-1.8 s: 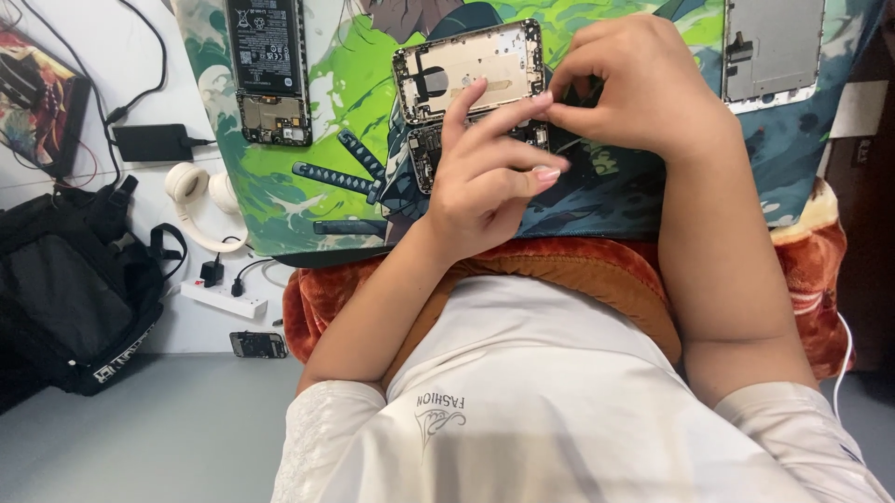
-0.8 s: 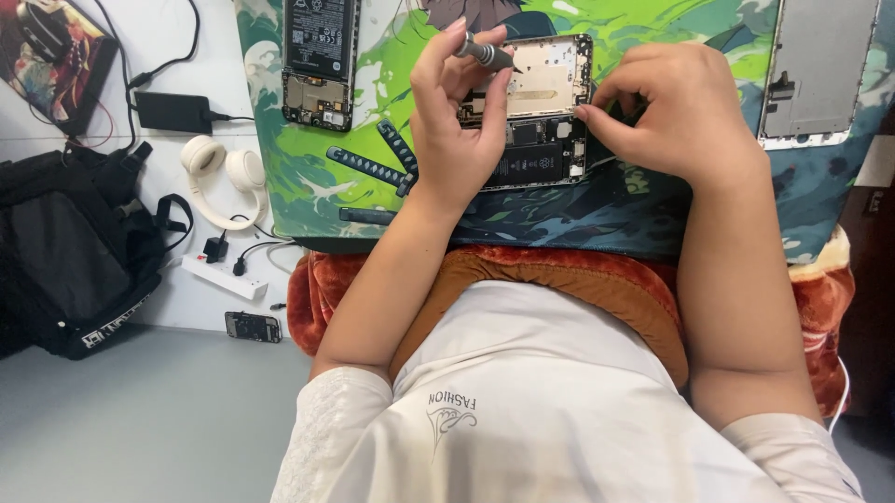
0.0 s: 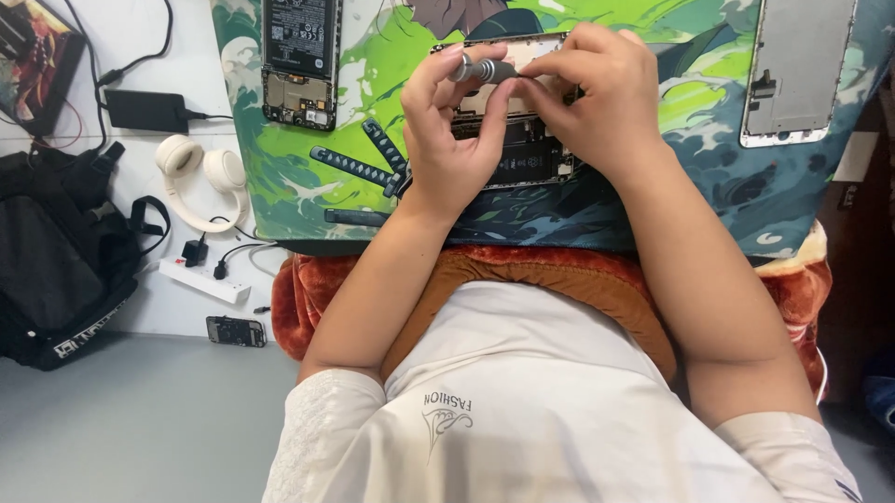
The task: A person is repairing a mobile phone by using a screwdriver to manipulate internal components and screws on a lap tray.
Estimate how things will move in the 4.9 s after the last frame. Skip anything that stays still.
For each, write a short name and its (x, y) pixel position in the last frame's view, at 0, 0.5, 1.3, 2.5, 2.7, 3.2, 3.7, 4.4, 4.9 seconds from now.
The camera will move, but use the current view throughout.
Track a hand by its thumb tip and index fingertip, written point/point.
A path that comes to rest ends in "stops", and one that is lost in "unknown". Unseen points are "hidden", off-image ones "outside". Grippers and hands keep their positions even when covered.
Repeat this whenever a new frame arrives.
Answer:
gray precision screwdriver: (484, 70) (474, 67) (467, 66) (466, 70) (469, 71) (462, 75) (506, 121) (549, 152) (561, 162)
left hand: (511, 88)/(463, 58) (499, 88)/(457, 55) (498, 83)/(437, 51) (496, 87)/(435, 52) (500, 89)/(438, 51) (490, 92)/(429, 54) (524, 137)/(499, 104) (564, 166)/(556, 135) (569, 175)/(568, 147)
right hand: (513, 75)/(525, 77) (593, 36)/(594, 30) (511, 86)/(522, 76) (518, 84)/(528, 88) (515, 86)/(528, 88) (546, 88)/(566, 68) (562, 118)/(599, 105) stops

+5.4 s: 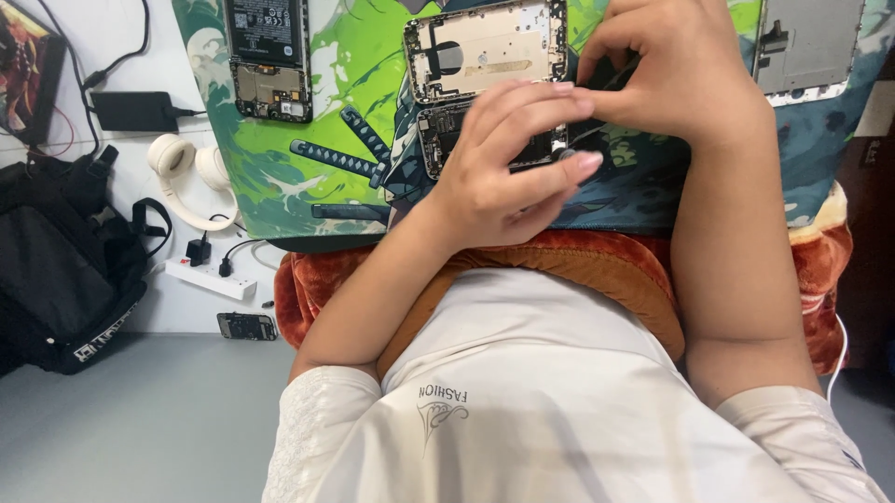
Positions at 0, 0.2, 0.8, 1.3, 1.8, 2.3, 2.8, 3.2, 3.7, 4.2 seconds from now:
gray precision screwdriver: hidden hidden hidden hidden (449, 26) (467, 19) (468, 14) (467, 23) stops
left hand: (575, 169)/(597, 161) (576, 177)/(585, 183) (594, 194)/(580, 185) (562, 156)/(576, 131) (480, 49)/(419, 2) (496, 45)/(447, 1) (498, 41)/outside (501, 48)/(434, 1) stops
right hand: (575, 82)/(586, 80) (555, 88)/(588, 80) (563, 84)/(589, 76) (556, 91)/(587, 79) (563, 68)/(588, 69) (541, 51)/(551, 58) (524, 52)/(537, 54) (512, 50)/(534, 46) (523, 49)/(529, 54) (521, 53)/(531, 48)

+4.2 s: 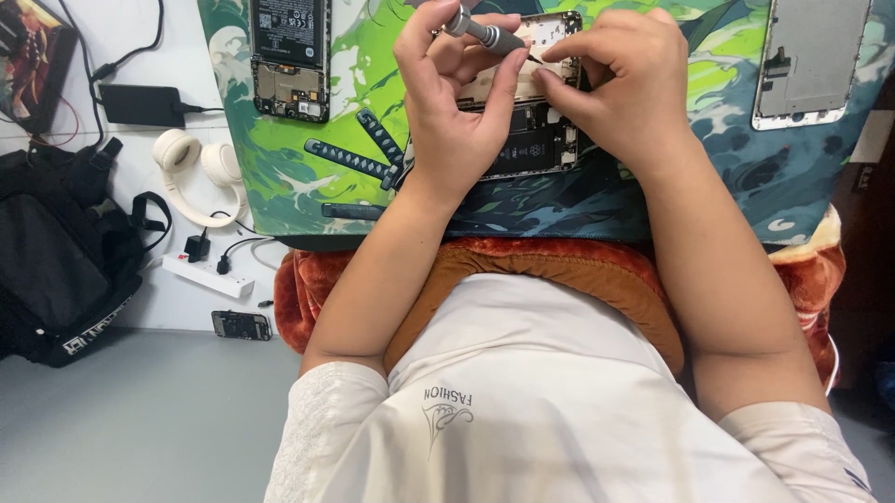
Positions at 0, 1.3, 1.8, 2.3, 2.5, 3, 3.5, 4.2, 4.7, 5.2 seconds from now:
gray precision screwdriver: (491, 36) (473, 86) (475, 86) (474, 91) (491, 105) (486, 103) (482, 103) (478, 104) (479, 94) hidden
left hand: (521, 60)/(462, 14) (494, 107)/(459, 66) (496, 107)/(462, 64) (499, 111)/(458, 68) (511, 124)/(470, 89) (506, 122)/(464, 88) (504, 122)/(460, 90) (498, 117)/(471, 92) (499, 112)/(476, 82) (517, 111)/(510, 118)
right hand: (535, 64)/(545, 60) (559, 108)/(603, 89) (559, 105)/(600, 89) (551, 97)/(558, 80) (518, 119)/(523, 113) (516, 115)/(523, 116) (514, 124)/(527, 117) (578, 82)/(604, 78) (573, 101)/(609, 91) (571, 103)/(609, 93)

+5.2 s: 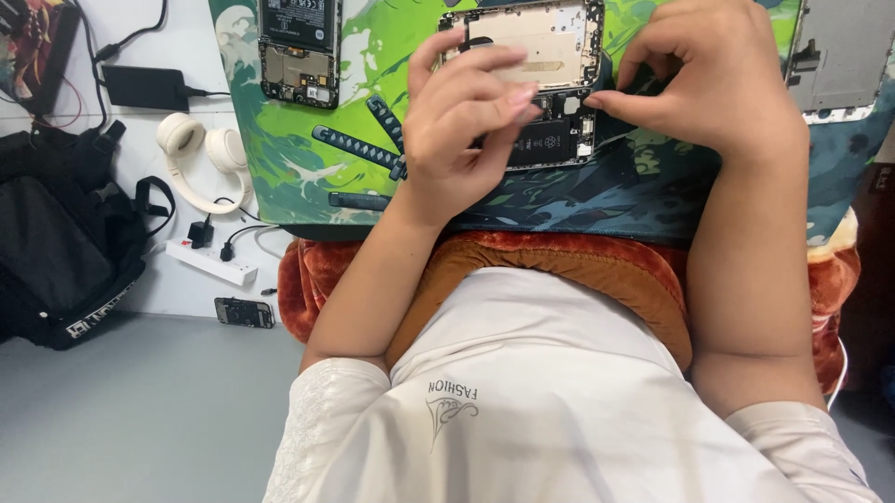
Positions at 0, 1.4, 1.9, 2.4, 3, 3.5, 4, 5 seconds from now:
gray precision screwdriver: hidden (478, 37) (496, 51) (500, 57) (505, 63) (575, 104) (581, 97) (584, 99)
left hand: (534, 101)/(527, 108) (500, 57)/(447, 17) (521, 72)/(465, 29) (541, 92)/(545, 72) (524, 82)/(480, 37) (590, 123)/(578, 89) (597, 119)/(586, 78) (599, 122)/(592, 79)
right hand: (586, 94)/(626, 85) (550, 67)/(565, 65) (539, 66)/(547, 73) (547, 76)/(563, 95) (634, 34)/(648, 42) (590, 91)/(623, 78) (595, 79)/(625, 76) (598, 76)/(627, 77)

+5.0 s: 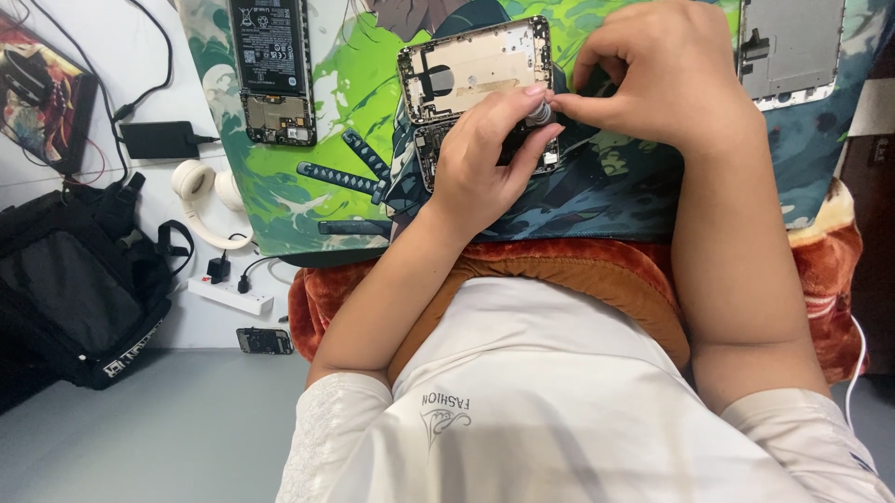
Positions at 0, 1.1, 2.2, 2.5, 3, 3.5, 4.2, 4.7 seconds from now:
gray precision screwdriver: (537, 113) hidden (427, 68) (428, 69) (457, 84) (469, 96) (468, 98) (533, 136)
left hand: (557, 132)/(537, 96) (556, 132)/(562, 143) (443, 79)/(398, 47) (449, 83)/(402, 48) (479, 99)/(421, 64) (487, 110)/(446, 89) (488, 110)/(436, 81) (545, 151)/(534, 124)
right hand: (558, 87)/(586, 85) (548, 81)/(587, 85) (542, 83)/(550, 90) (530, 96)/(532, 99) (505, 99)/(513, 102) (506, 99)/(514, 102) (520, 107)/(523, 78) (561, 98)/(584, 89)

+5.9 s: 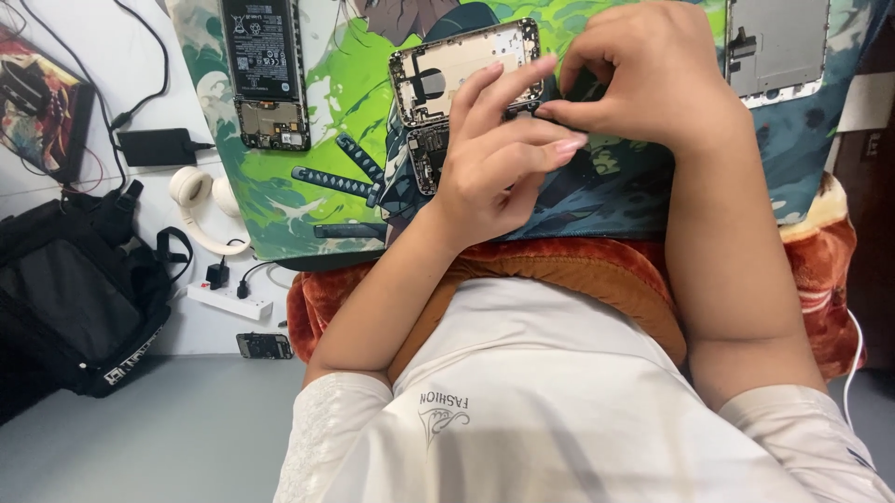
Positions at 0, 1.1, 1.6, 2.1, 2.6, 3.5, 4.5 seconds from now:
gray precision screwdriver: hidden (452, 73) (438, 56) (446, 67) (460, 77) (471, 101) (511, 130)
left hand: (544, 146)/(572, 156) (471, 92)/(427, 58) (456, 74)/(409, 35) (470, 87)/(410, 50) (484, 97)/(428, 67) (490, 116)/(446, 83) (524, 141)/(511, 111)
right hand: (547, 97)/(573, 89) (543, 104)/(570, 88) (530, 82)/(546, 85) (510, 84)/(521, 73) (507, 85)/(518, 84) (542, 91)/(562, 84) (538, 117)/(556, 100)

